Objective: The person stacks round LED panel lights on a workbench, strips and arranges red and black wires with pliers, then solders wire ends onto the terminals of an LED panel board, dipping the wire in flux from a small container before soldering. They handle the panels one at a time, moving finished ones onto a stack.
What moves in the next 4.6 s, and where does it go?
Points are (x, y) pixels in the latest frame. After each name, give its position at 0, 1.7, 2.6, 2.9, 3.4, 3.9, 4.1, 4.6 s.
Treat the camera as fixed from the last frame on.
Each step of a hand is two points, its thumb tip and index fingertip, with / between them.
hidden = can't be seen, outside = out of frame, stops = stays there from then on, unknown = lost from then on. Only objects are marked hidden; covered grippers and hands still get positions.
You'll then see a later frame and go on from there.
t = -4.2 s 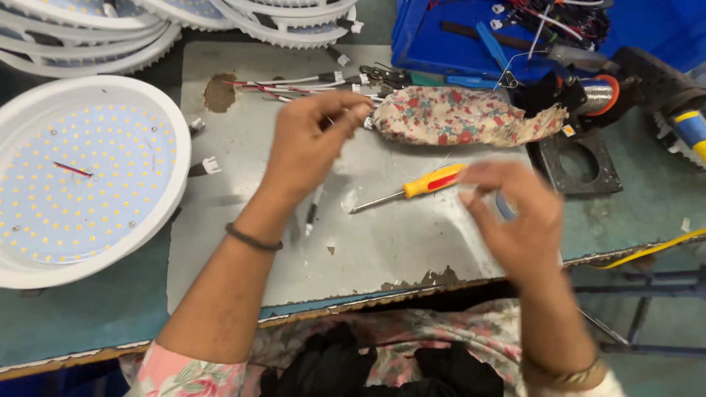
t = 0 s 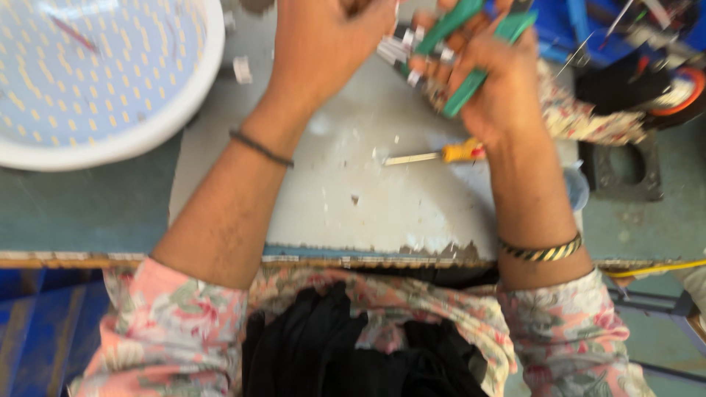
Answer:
green-handled wire stripper pliers: (491, 35) (458, 38) (370, 104) (375, 99) (378, 97) (371, 97) stops
short white connector cable: hidden (334, 0) (323, 40) (329, 43) (331, 44) (325, 44) (317, 37) (317, 43)
left hand: outside/(396, 2) outside/(350, 5) (358, 31)/(360, 36) (371, 31)/(372, 39) (375, 33)/(376, 39) (361, 30)/(367, 40) (353, 23)/(364, 25) (349, 28)/(355, 9)
right hand: (464, 61)/outside (429, 79)/outside (368, 147)/(354, 59) (371, 138)/(358, 51) (372, 132)/(358, 60) (366, 132)/(348, 91) (363, 136)/(344, 93) (364, 136)/(346, 58)

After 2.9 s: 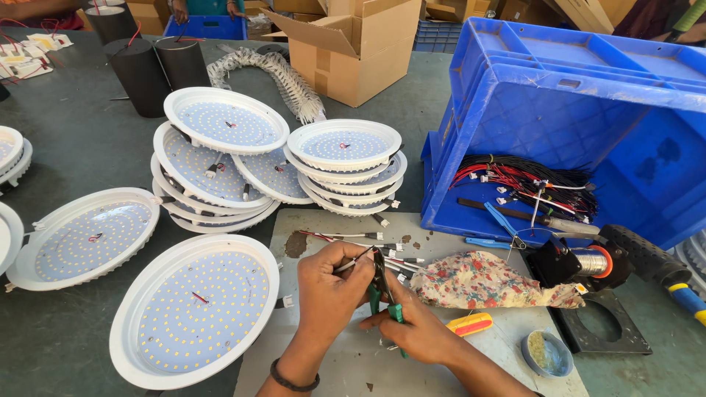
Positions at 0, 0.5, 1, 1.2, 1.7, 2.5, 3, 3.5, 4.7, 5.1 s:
green-handled wire stripper pliers: (383, 292) (384, 292) (379, 293) (378, 292) (375, 291) (383, 288) (386, 288) (383, 286) (453, 248) (457, 247)
short white connector cable: (344, 267) (346, 269) (344, 267) (339, 263) (339, 268) (346, 267) (347, 268) (348, 268) (296, 268) (346, 308)
left hand: (370, 256)/(372, 259) (372, 259)/(374, 261) (364, 256)/(369, 259) (359, 252)/(366, 249) (357, 255)/(358, 244) (366, 257)/(363, 249) (368, 258)/(364, 252) (365, 259)/(363, 253) (311, 241)/(312, 247) (390, 305)/(385, 307)
right hand: (385, 324)/(366, 261) (385, 319)/(366, 268) (379, 321)/(362, 291) (378, 324)/(359, 294) (378, 323)/(358, 268) (385, 320)/(360, 269) (390, 318)/(371, 285) (385, 315)/(378, 297) (429, 278)/(433, 234) (436, 275)/(440, 233)

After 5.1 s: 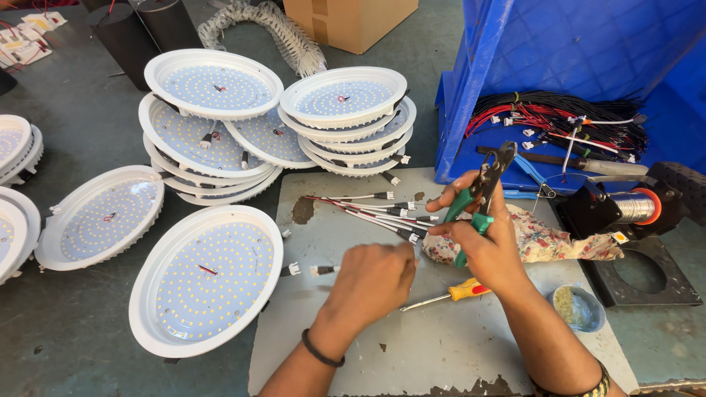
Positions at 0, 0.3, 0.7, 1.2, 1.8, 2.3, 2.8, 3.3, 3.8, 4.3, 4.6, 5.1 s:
green-handled wire stripper pliers: (477, 197) (476, 197) (481, 195) (468, 199) (463, 199) (467, 195) (465, 198) (447, 206) (421, 224) (408, 228) (411, 233) (417, 233)
short white connector cable: (359, 268) (354, 297) (354, 305) (355, 294) stops
short white connector cable: hidden hidden hidden hidden hidden (361, 213) (330, 208) (354, 220) (358, 220) (356, 218) (361, 218) (368, 212)
short white connector cable: hidden hidden hidden (377, 226) (377, 226) (381, 232) (382, 232) (387, 265) (378, 283) stops
left hand: (407, 263)/(402, 264) (401, 290)/(390, 289) (403, 298)/(388, 295) (344, 217)/(350, 208) (342, 222)/(351, 215) (359, 215)/(354, 212) (347, 192)/(348, 183) (383, 207)/(387, 198) (382, 209)/(384, 201) (375, 207)/(373, 202) (379, 209)/(379, 204) (390, 197)/(392, 200)
right hand: (454, 229)/(457, 184) (454, 229)/(456, 184) (458, 226)/(461, 185) (450, 228)/(446, 188) (448, 233)/(440, 195) (450, 231)/(443, 191) (449, 233)/(443, 192) (437, 239)/(427, 202) (418, 258)/(400, 226) (413, 264)/(392, 233) (416, 271)/(390, 233) (420, 268)/(393, 223)

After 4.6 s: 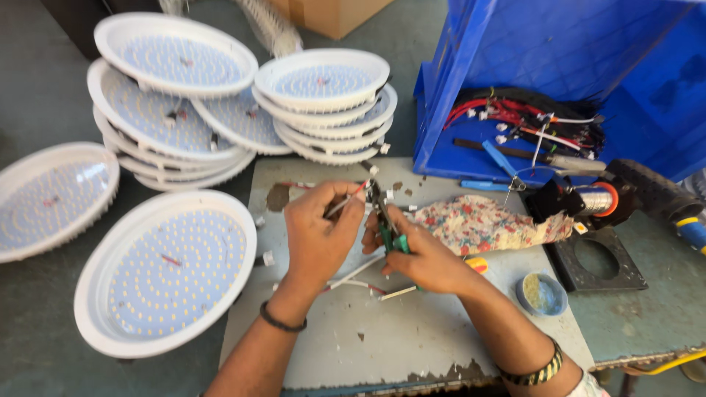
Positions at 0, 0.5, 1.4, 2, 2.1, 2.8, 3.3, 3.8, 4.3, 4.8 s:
green-handled wire stripper pliers: (387, 223) (394, 222) (393, 220) (391, 224) (393, 221) (396, 221) (425, 201) (449, 180) (450, 178) (432, 183)
short white connector cable: (339, 206) (340, 204) (343, 202) (340, 199) (339, 198) (341, 202) (346, 230) (337, 260) (334, 263) (341, 265)
left hand: (357, 197)/(356, 192) (368, 185)/(370, 189) (369, 184)/(371, 185) (362, 179)/(369, 176) (361, 179)/(365, 174) (365, 183)/(363, 182) (388, 206)/(385, 205) (403, 260)/(399, 252) (404, 261)/(392, 260) (295, 186)/(298, 165)
right hand: (392, 260)/(366, 222) (395, 257)/(370, 213) (395, 257)/(378, 230) (394, 259)/(371, 227) (395, 256)/(373, 222) (399, 257)/(370, 220) (419, 231)/(404, 186) (438, 215)/(430, 169) (439, 211)/(432, 170) (421, 213)/(415, 174)

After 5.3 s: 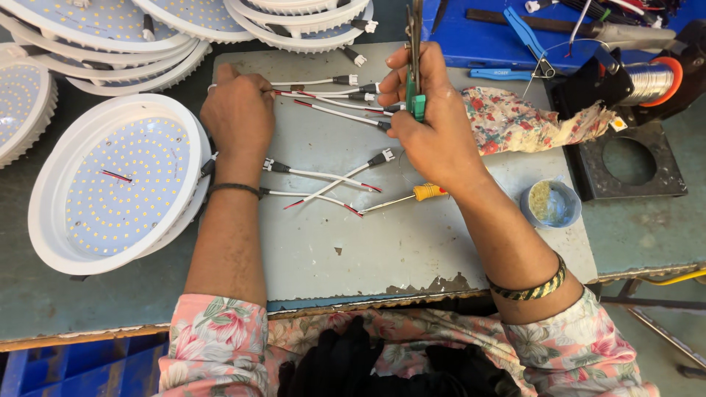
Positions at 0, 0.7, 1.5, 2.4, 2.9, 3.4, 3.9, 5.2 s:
green-handled wire stripper pliers: (416, 75) (416, 81) (413, 86) (386, 107) (370, 130) (369, 132) (362, 132) (356, 138)
short white connector cable: (314, 94) (287, 77) hidden (300, 76) (301, 90) (305, 103) (304, 108) (297, 101)
left hand: (274, 85)/(272, 79) (275, 62)/(266, 74) unknown
right hand: (401, 120)/(394, 65) (402, 120)/(395, 65) (400, 109)/(391, 70) (385, 150)/(361, 105) (375, 169)/(345, 126) (374, 174)/(344, 114) (368, 168)/(349, 136) (361, 174)/(338, 147)

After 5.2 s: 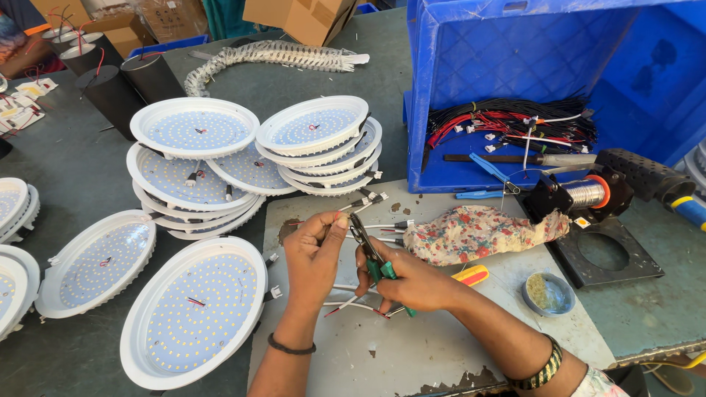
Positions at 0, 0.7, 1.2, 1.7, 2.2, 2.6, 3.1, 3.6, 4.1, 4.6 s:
green-handled wire stripper pliers: (374, 257) (375, 256) (374, 257) (377, 254) (377, 252) (376, 252) (374, 256) (469, 182) (434, 234) (573, 168)
floral cloth: (480, 234) (480, 234) (480, 234) (480, 234) (480, 234) (480, 234) (480, 234) (480, 234) (480, 234) (482, 185)
short white connector cable: (325, 234) (326, 238) (327, 241) (327, 242) (329, 241) (328, 242) (320, 239) (338, 274) (345, 293) (345, 293)
left hand: (343, 221)/(347, 218) (346, 223)/(346, 220) (347, 225)/(349, 222) (347, 228)/(347, 227) (348, 227)/(347, 226) (346, 228)/(346, 227) (341, 225)/(345, 221) (360, 277)/(367, 274) (331, 247)/(335, 235) (309, 247)/(316, 225)
right hand: (382, 287)/(359, 266) (384, 286)/(359, 258) (383, 286)/(358, 257) (382, 278)/(371, 259) (380, 278)/(372, 258) (377, 274)/(373, 265) (382, 286)/(364, 268) (441, 205)/(448, 175) (438, 265)/(445, 232) (542, 169)/(559, 150)

